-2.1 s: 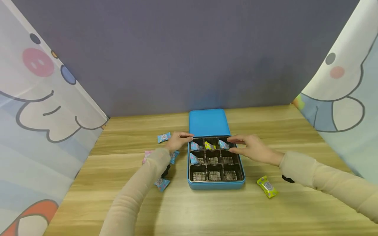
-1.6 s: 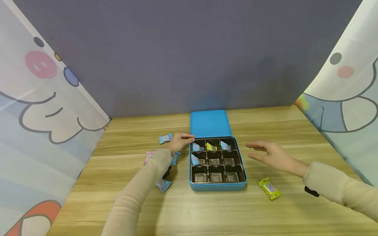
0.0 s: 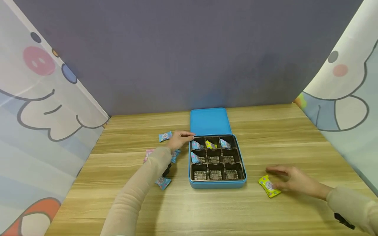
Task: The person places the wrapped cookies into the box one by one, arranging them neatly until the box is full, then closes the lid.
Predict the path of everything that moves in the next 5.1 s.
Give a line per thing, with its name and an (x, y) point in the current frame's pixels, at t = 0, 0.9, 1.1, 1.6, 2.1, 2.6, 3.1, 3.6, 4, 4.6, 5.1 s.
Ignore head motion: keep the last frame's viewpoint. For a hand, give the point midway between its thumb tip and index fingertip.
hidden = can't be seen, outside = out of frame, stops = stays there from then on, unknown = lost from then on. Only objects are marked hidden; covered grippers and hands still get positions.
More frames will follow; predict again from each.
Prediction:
yellow wrapped cookie: (269, 186) (269, 180) (269, 177) (265, 173) (265, 172) (265, 172) (265, 172) (263, 168) (264, 163) (262, 155) (259, 149)
right hand: (272, 182) (271, 185) (271, 182) (268, 176) (264, 176) (264, 176) (264, 175) (262, 171) (263, 166) (260, 157) (258, 150)

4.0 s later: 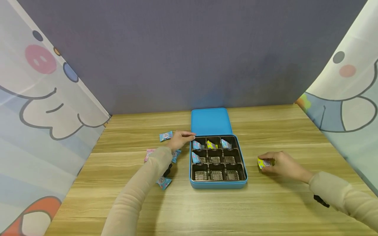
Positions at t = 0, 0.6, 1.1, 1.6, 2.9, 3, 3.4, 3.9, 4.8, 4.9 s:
yellow wrapped cookie: (265, 164) (263, 156) (260, 149) (255, 145) (237, 144) (234, 143) (225, 145) (220, 147) (213, 153) (213, 154)
right hand: (264, 166) (261, 157) (259, 151) (253, 146) (233, 145) (231, 145) (222, 146) (216, 150) (210, 155) (210, 157)

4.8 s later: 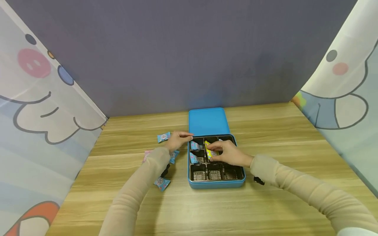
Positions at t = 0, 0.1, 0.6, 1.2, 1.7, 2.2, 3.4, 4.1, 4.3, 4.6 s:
left hand: (193, 137) (193, 138) (192, 138) (193, 138) (193, 137) (188, 131) (179, 149) (169, 147) (163, 140) (159, 129)
right hand: (208, 156) (208, 157) (207, 159) (208, 158) (212, 154) (235, 142) (223, 136) stops

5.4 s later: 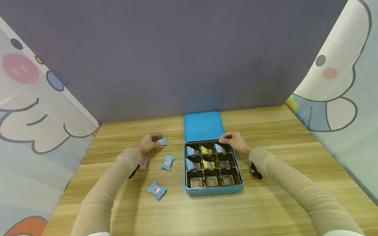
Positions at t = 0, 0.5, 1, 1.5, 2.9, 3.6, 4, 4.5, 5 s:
blue wrapped cookie: (161, 142) (160, 141) (161, 142) (161, 140) (161, 139) (164, 139) (169, 139) (177, 139) (185, 142)
left hand: (160, 142) (159, 143) (158, 145) (158, 143) (158, 141) (160, 142) (168, 142) (176, 143) (185, 145)

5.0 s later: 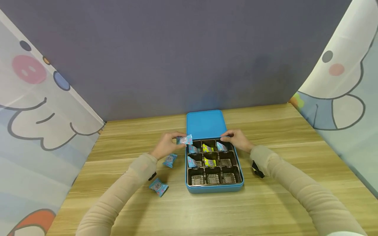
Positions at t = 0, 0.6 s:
blue wrapped cookie: (185, 140) (194, 143)
left hand: (186, 143) (195, 146)

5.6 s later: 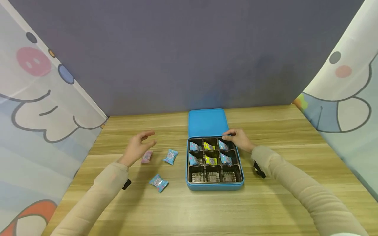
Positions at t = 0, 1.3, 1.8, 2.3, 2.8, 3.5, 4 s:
pink wrapped cookie: (146, 157) (149, 153) (150, 153) (150, 153) (150, 153) (151, 153) (155, 152)
left hand: (152, 140) (145, 157) (146, 158) (146, 156) (148, 157) (148, 157) (154, 156)

